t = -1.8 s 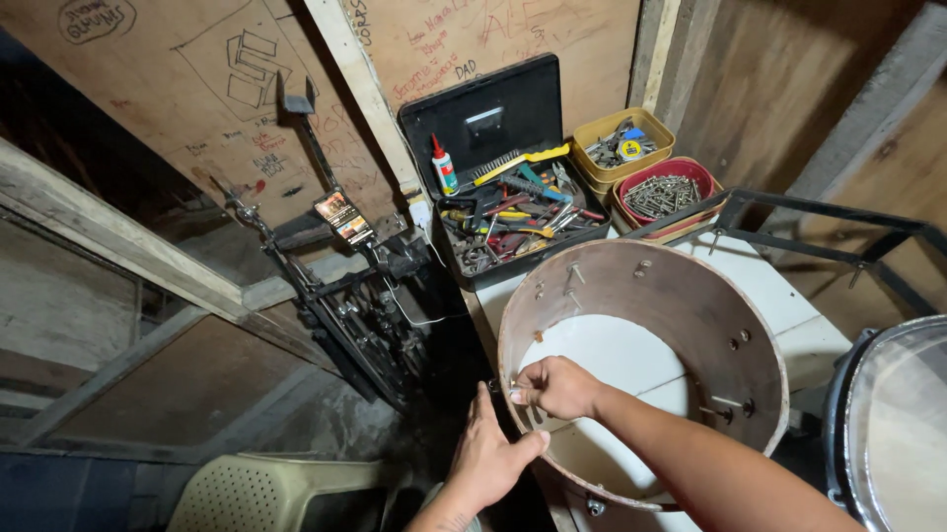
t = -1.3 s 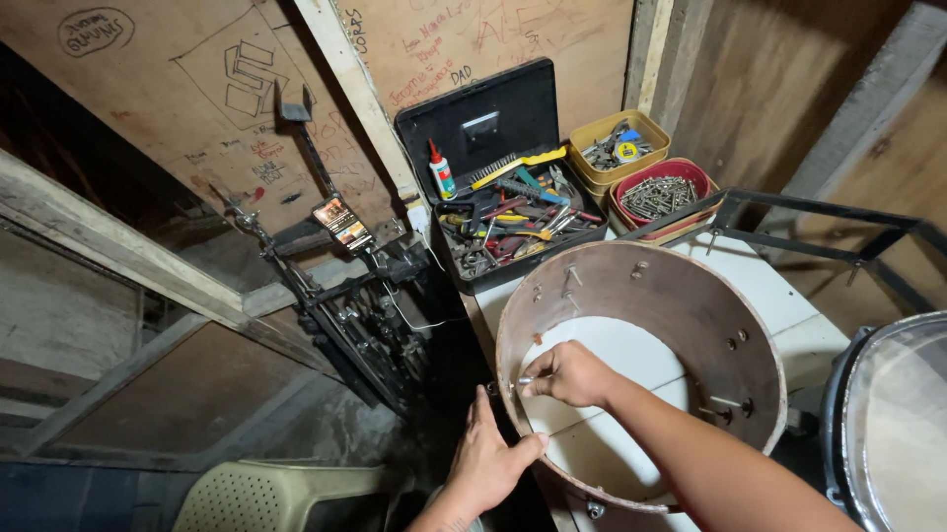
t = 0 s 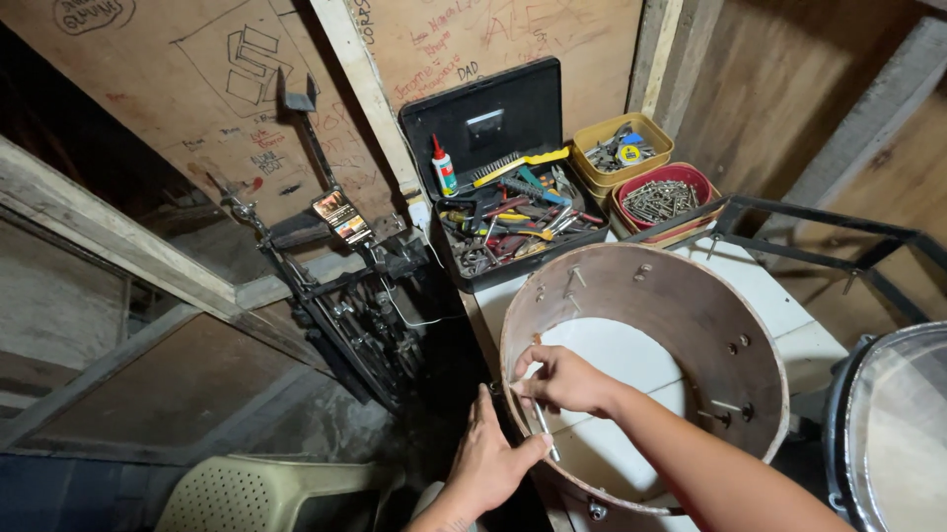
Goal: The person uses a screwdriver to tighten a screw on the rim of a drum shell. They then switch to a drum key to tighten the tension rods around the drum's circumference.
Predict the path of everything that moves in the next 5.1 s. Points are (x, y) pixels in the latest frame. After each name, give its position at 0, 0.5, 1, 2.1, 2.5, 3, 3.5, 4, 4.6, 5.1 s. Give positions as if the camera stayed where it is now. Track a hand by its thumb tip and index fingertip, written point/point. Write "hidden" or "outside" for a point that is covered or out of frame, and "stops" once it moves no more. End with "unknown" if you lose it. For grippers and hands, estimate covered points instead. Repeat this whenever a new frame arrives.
L-shaped metal socket wrench: (543, 426) (545, 420) (552, 413) (527, 358) (524, 386) (543, 412) (529, 363) (530, 369) (543, 416) (541, 370)
left hand: (546, 440)/(479, 388) (571, 470)/(531, 374) (563, 421)/(552, 407) (481, 411)/(488, 383) (482, 405)/(492, 382) (480, 410)/(484, 374) (489, 408)/(489, 372) stops
right hand: (513, 388)/(520, 380) (544, 402)/(519, 390) (546, 389)/(530, 390) (541, 377)/(515, 351) (522, 402)/(543, 407) (538, 434)/(531, 392) (530, 366)/(528, 370) (517, 343)/(525, 347) (558, 438)/(541, 425) (538, 354)/(533, 368)

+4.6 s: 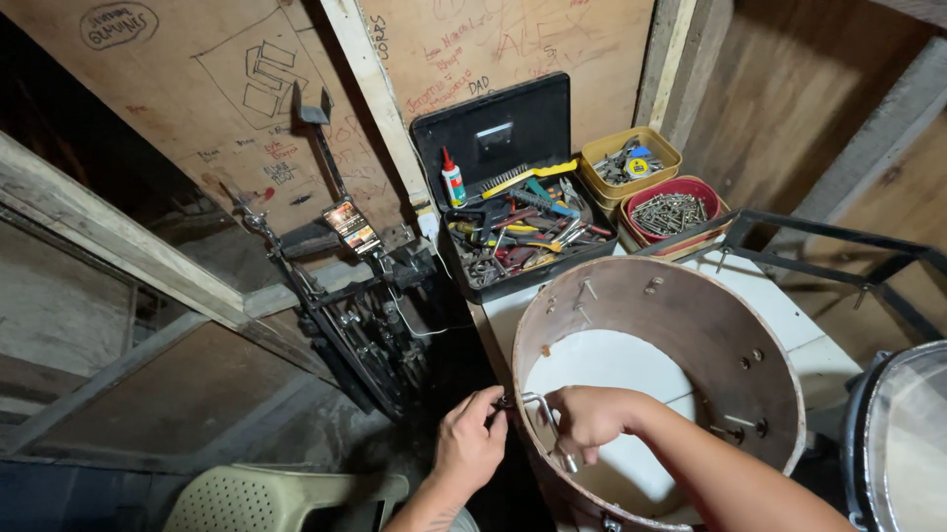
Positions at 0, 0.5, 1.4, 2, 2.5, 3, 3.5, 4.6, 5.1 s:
L-shaped metal socket wrench: (555, 429) (553, 381) (538, 398) (563, 396) (541, 366) (539, 407) (551, 430) (558, 391) (538, 365)
right hand: (571, 450)/(553, 437) (551, 365)/(546, 380) (539, 423)/(550, 424) (536, 389)/(550, 397) (527, 345)/(536, 329) (548, 434)/(547, 438) (558, 438)/(564, 452) (557, 407)/(542, 397) (529, 344)/(544, 331)

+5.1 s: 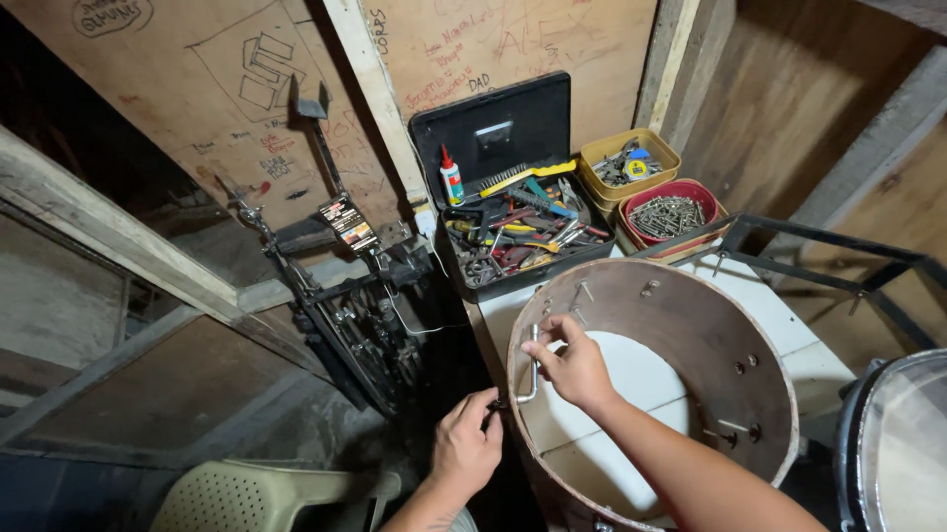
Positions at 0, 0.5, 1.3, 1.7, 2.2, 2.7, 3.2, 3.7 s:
L-shaped metal socket wrench: (534, 365) (532, 372) (545, 430) (549, 402) (536, 371) (529, 402) (545, 432) (557, 411)
right hand: (526, 344)/(541, 331) (552, 370)/(522, 341) (571, 465)/(567, 474) (558, 412)/(535, 387) (534, 330)/(541, 326) (532, 416)/(529, 416) (567, 462)/(566, 459) (566, 413)/(532, 384)

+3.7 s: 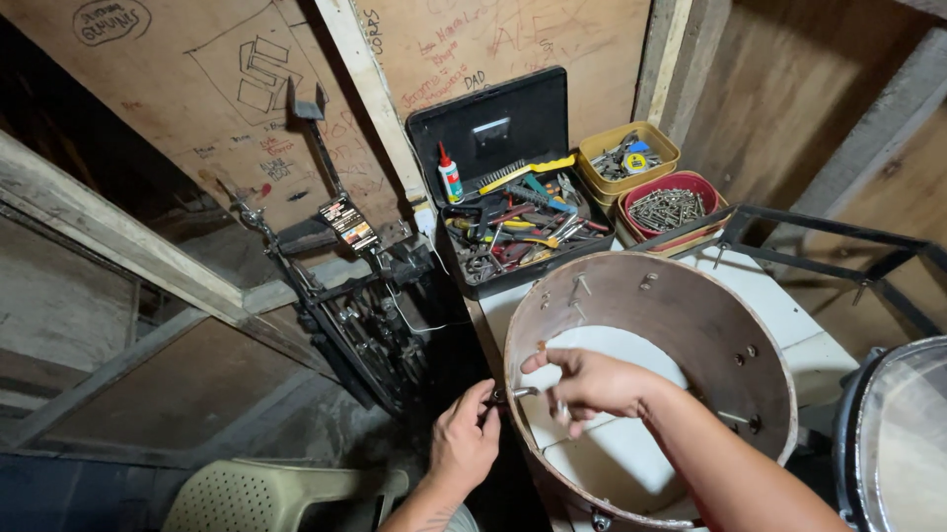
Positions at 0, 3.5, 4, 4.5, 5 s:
L-shaped metal socket wrench: (552, 402) hidden (561, 401) (591, 353) (614, 359)
right hand: (561, 404)/(527, 376) (517, 445)/(515, 412) (560, 399)/(555, 377) (594, 350)/(597, 343) (609, 339)/(628, 334)

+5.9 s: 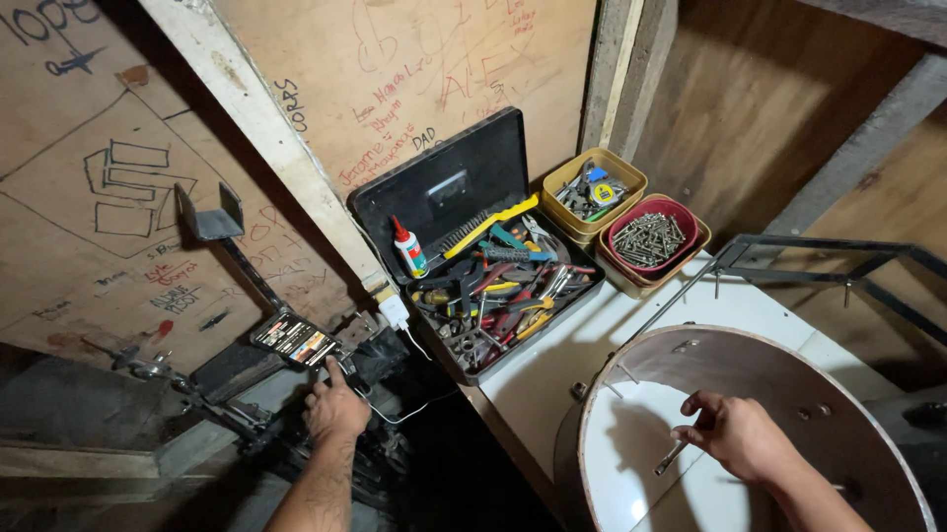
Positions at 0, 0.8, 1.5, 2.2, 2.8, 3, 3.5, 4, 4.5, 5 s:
L-shaped metal socket wrench: (673, 451) (668, 447) (660, 434) (626, 481) (632, 509) (627, 514) outside outside outside (629, 527)
left hand: (361, 397)/(327, 357) (366, 415)/(337, 379) (396, 443)/(382, 439) outside/(563, 509) outside stops
right hand: (674, 434)/(688, 418) (670, 431)/(684, 415) (668, 427)/(679, 413) (630, 450)/(615, 430) (626, 487)/(598, 455) (629, 491)/(610, 480) outside outside outside/(625, 530) (621, 518)/(618, 506)

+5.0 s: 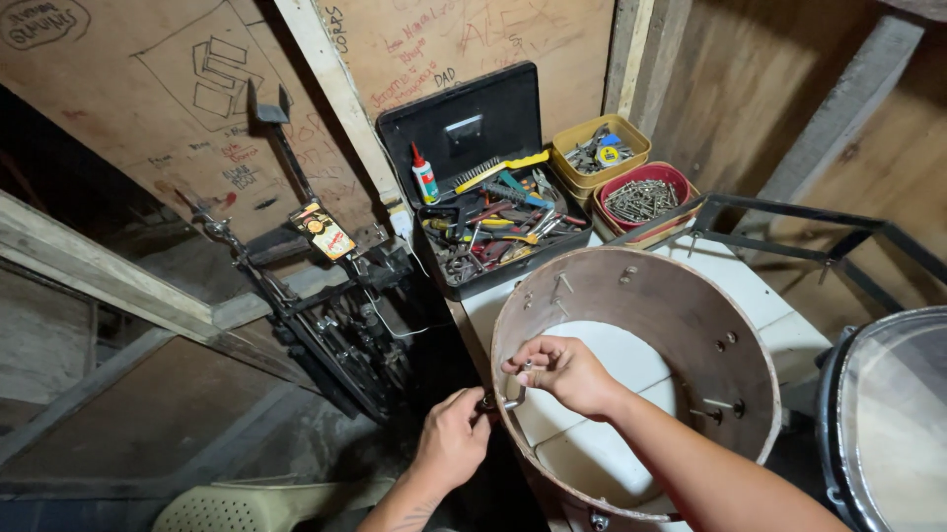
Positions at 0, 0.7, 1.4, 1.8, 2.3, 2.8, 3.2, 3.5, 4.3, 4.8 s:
L-shaped metal socket wrench: (522, 384) (521, 379) (530, 374) (529, 374) (526, 368) (510, 367) (521, 371) (507, 356) (534, 399) (537, 411)
right hand: (519, 378)/(517, 365) (511, 360)/(531, 376) (521, 384)/(538, 378) (521, 384)/(544, 377) (517, 356)/(537, 365) (515, 361)/(500, 359) (503, 375)/(503, 372) (510, 359)/(515, 367) (516, 403)/(524, 400) (517, 407)/(514, 405)

